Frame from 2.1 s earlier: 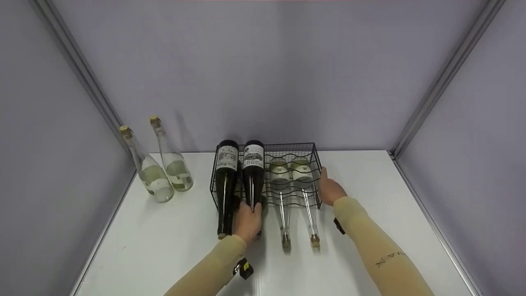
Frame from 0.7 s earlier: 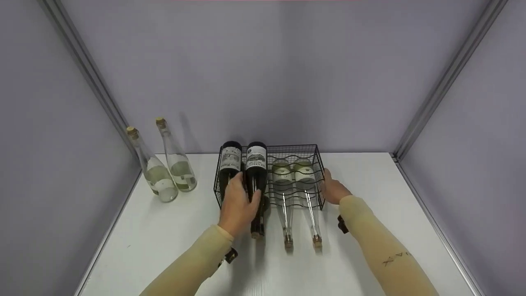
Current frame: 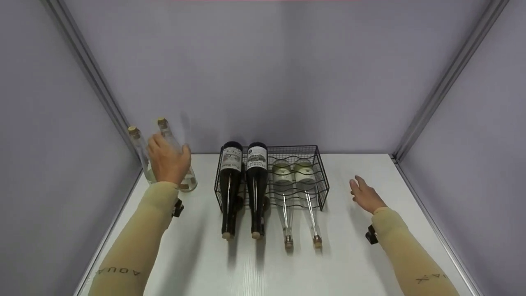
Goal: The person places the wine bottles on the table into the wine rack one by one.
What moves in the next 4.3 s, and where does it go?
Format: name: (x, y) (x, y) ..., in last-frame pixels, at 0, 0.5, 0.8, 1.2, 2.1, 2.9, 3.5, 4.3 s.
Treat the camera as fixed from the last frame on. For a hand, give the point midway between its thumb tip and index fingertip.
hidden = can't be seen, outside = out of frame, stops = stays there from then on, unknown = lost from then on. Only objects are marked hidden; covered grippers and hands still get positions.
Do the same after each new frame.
clear glass wine bottle with cork: (150, 170) (150, 170) (150, 170) (156, 171) (167, 184) (180, 201) (187, 208) (185, 208)
left hand: (171, 138) (130, 138) (136, 143) (139, 144) (154, 159) (167, 178) (173, 186) (186, 207)
right hand: (352, 178) (358, 186) (360, 189) (360, 190) (360, 193) (359, 198) (356, 200) (357, 202)

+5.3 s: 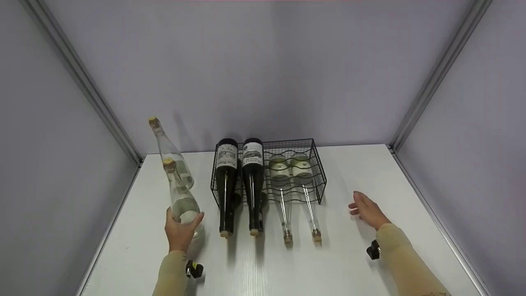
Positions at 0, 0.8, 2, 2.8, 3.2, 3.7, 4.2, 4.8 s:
clear glass wine bottle with cork: (183, 203) (184, 187) (228, 184) (246, 193) (254, 193) (256, 193) (260, 186) (272, 167)
left hand: (190, 208) (188, 195) (208, 186) (234, 195) (242, 194) (243, 194) (249, 189) (214, 146)
right hand: (354, 193) (373, 172) (353, 165) (292, 184) (280, 199) (279, 197) (281, 193) (292, 183)

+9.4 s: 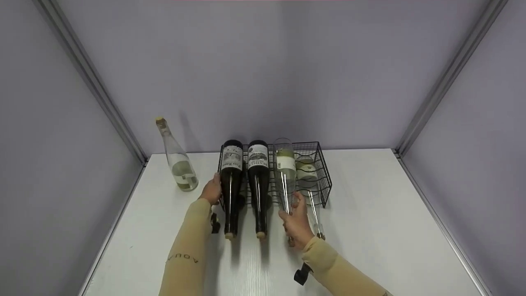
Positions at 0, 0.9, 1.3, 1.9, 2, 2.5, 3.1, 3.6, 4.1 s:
left hand: (219, 179) (219, 178) (219, 180) (219, 179) (219, 179) (219, 178) (200, 168) (165, 149) (159, 134)
right hand: (286, 201) (290, 198) (289, 197) (289, 197) (290, 196) (297, 196) (333, 185) (361, 183) (373, 183)

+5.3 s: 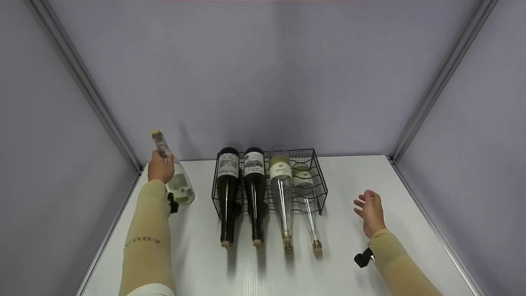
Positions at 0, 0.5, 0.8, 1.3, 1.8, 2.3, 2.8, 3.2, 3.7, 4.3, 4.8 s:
clear glass wine bottle with cork: (175, 174) (176, 183) (175, 187) (179, 198) (184, 211) (188, 221) (187, 220) (186, 220) (187, 218) (183, 209) (175, 194)
left hand: (165, 153) (166, 161) (167, 167) (171, 179) (178, 193) (185, 203) (189, 214) (190, 223) (194, 226) (190, 222) (180, 207)
right hand: (368, 191) (365, 192) (364, 192) (359, 193) (352, 194) (351, 197) (352, 197) (350, 199) (349, 200) (350, 199) (353, 198)

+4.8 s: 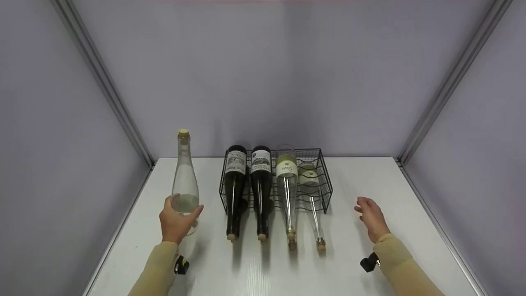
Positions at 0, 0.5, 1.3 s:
clear glass wine bottle with cork: (185, 187) (196, 176) (240, 179)
left hand: (189, 201) (196, 189) (223, 187)
right hand: (358, 198) (357, 193) (347, 169)

